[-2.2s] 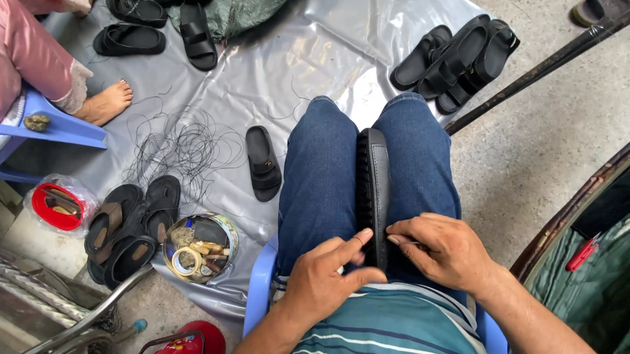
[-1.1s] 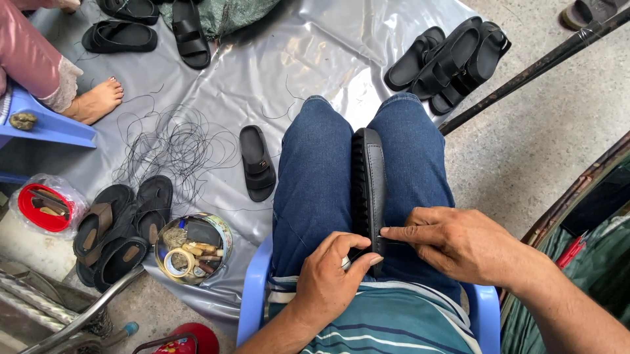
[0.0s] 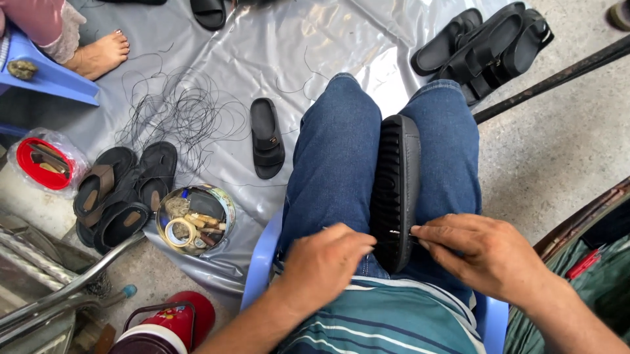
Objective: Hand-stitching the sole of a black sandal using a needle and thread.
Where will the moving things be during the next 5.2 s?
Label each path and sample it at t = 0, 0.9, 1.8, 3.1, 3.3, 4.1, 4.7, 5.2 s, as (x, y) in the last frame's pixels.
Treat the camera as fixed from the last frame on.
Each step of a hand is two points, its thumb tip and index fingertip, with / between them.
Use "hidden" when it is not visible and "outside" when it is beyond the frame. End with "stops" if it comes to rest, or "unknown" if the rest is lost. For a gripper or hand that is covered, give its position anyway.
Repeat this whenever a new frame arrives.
stitching awl needle: (411, 233) hidden hidden hidden (454, 232) (481, 242) (433, 233) (429, 232)
black stitching thread: (378, 239) hidden (390, 257) (426, 239) (433, 233) (392, 241) (392, 243) (371, 236)
left hand: (365, 249)/(370, 241) (376, 246)/(408, 224) (397, 257)/(395, 251) (403, 250)/(413, 221) (423, 256)/(425, 226) (395, 265)/(397, 261) (372, 268)/(385, 268) (383, 252)/(394, 222)
right hand: (427, 248)/(412, 230) (459, 250)/(427, 216) (438, 254)/(411, 230) (491, 257)/(450, 218) (486, 256)/(445, 222) (471, 241)/(467, 241) (423, 235)/(421, 228) (419, 228)/(416, 224)

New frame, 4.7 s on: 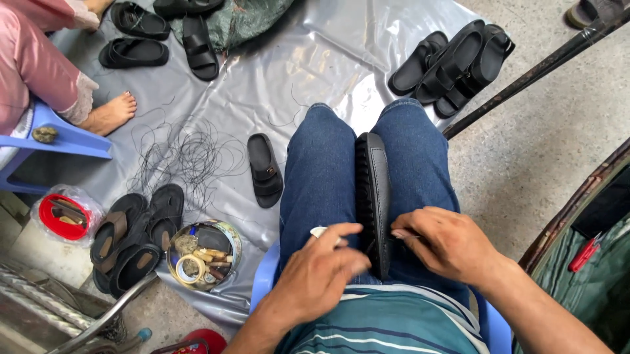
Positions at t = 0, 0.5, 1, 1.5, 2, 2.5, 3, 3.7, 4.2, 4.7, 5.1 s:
stitching awl needle: (408, 234) (405, 234) (400, 235) (395, 234) (390, 233) (385, 231) (387, 241) (380, 241) (393, 241) (409, 241) (408, 245)
black stitching thread: (370, 247) (352, 243) (335, 239) hidden hidden hidden hidden hidden (407, 245) (393, 240) (370, 254)
left hand: (354, 271)/(367, 271) (367, 257)/(374, 229) (292, 217)/(287, 210) (384, 258)/(373, 239) (383, 257)/(376, 241) (377, 251)/(371, 238) (371, 263)/(370, 251) (359, 252)/(356, 231) (375, 260)/(384, 227) (384, 246)/(388, 242) (383, 279)/(386, 273)
right hand: (398, 237)/(396, 231) (395, 231)/(392, 228) (425, 247)/(394, 228) (421, 243)/(386, 229) (415, 251)/(390, 229) (406, 238)/(382, 228) (404, 257)/(390, 239) (399, 257)/(383, 237) (464, 254)/(423, 218) (408, 253)/(396, 237) (405, 259)/(404, 258)

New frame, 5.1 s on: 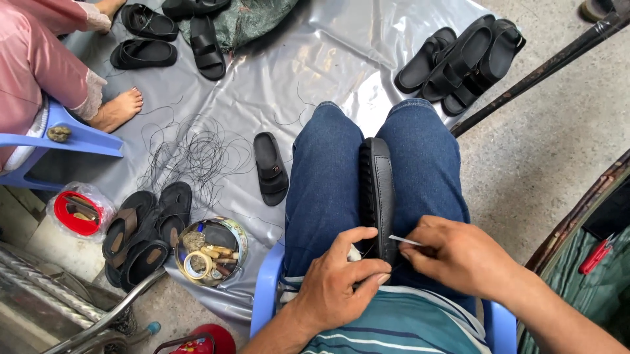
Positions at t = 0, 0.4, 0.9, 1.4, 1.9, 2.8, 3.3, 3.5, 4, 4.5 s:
stitching awl needle: (409, 242) (533, 181) (407, 232) (413, 239) (392, 236) (388, 233) (386, 231) (381, 232) (396, 233) (412, 234)
black stitching thread: (370, 250) (538, 190) (475, 209) (416, 227) (362, 244) (356, 245) (353, 246) (363, 243) (378, 239) (393, 235)
left hand: (383, 275)/(386, 269) (350, 263)/(365, 245) (347, 330)/(347, 336) (351, 258)/(369, 232) (360, 247)/(348, 226) (378, 259)/(377, 244) (338, 256)/(346, 253) (364, 266)/(370, 261) (350, 247)/(386, 221) (388, 237)/(387, 239)
right hand: (406, 256)/(405, 254) (510, 187)/(505, 167) (392, 236)/(392, 230) (397, 247)/(395, 240) (416, 247)/(386, 232) (409, 244)/(385, 232) (403, 247)/(388, 231) (399, 248)/(384, 231) (440, 249)/(405, 221) (405, 246)/(395, 231)

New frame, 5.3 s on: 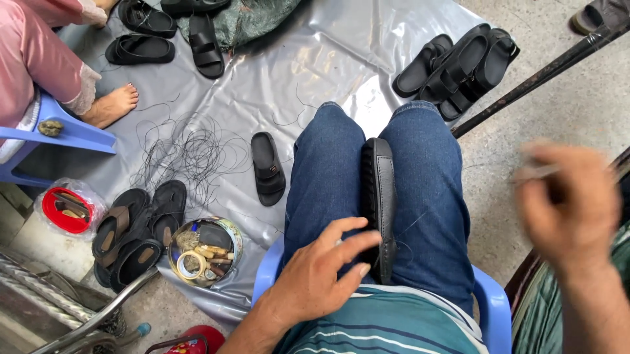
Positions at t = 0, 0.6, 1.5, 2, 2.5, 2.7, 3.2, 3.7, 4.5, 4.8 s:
stitching awl needle: (537, 173) (410, 231) (394, 232) (393, 230) (390, 230) (389, 230) (386, 230) (383, 229) (442, 242) (411, 234)
black stitching thread: (409, 248) (384, 241) (349, 233) (363, 233) (368, 237) (370, 239) (374, 243) (367, 234) (409, 225) (389, 239)
left hand: (362, 268)/(374, 241) (366, 311)/(380, 278) (314, 208)/(301, 230) (362, 248)/(353, 220) (385, 254)/(379, 238) (382, 257)/(377, 241) (376, 254)/(374, 238) (363, 240)/(368, 227) (394, 238)/(397, 231) (382, 247)/(386, 243)
right hand: (521, 180)/(515, 161) (398, 231)/(395, 226) (424, 242)/(392, 230) (422, 240)/(387, 227) (413, 254)/(392, 227) (412, 247)/(390, 228) (408, 243)/(391, 229) (403, 244)/(386, 227) (443, 258)/(416, 209) (400, 240)/(416, 246)

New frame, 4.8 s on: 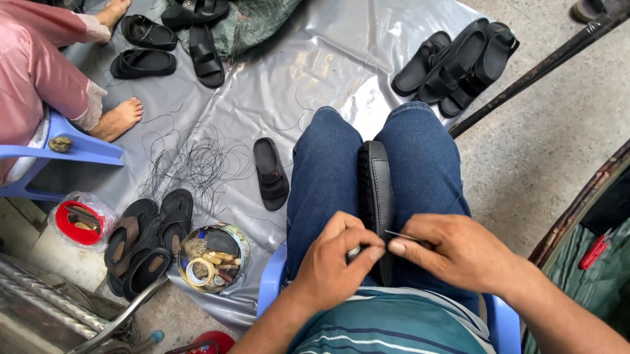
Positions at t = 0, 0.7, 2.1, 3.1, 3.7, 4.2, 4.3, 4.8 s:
stitching awl needle: (408, 237) (446, 213) (390, 229) (383, 232) (383, 233) (408, 236) (413, 236) (440, 239)
black stitching thread: (386, 243) (405, 234) hidden hidden (367, 244) (384, 244) (388, 244) (404, 245)
left hand: (378, 251)/(382, 247) (357, 253)/(363, 228) (377, 258)/(366, 231) (382, 258)/(376, 241) (363, 262)/(369, 260) (355, 253)/(383, 220) (352, 250)/(385, 219) (389, 242)/(392, 240)
right hand: (396, 243)/(413, 249) (443, 223)/(437, 194) (418, 238)/(385, 227) (401, 237)/(386, 229) (406, 248)/(388, 230) (404, 253)/(382, 232) (421, 259)/(388, 231) (427, 256)/(407, 211)

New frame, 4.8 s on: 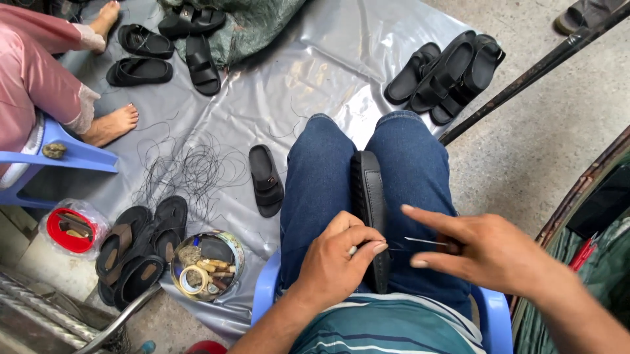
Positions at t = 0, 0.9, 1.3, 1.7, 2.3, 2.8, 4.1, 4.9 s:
stitching awl needle: (431, 242) (420, 222) (411, 214) (446, 204) (405, 233) (396, 234) hidden (376, 236)
left hand: (381, 245)/(384, 243) (344, 253)/(354, 228) (334, 315)/(344, 324) (377, 275)/(363, 224) (375, 267)/(363, 225) (349, 249)/(362, 225) (377, 262)/(370, 243) (387, 268)/(368, 243)
right hand: (419, 259)/(399, 215) (413, 237)/(405, 204) (388, 223)/(387, 220) (422, 206)/(418, 201) (399, 238)/(399, 232) (386, 233)/(390, 229) (412, 251)/(386, 229) (400, 245)/(380, 228)

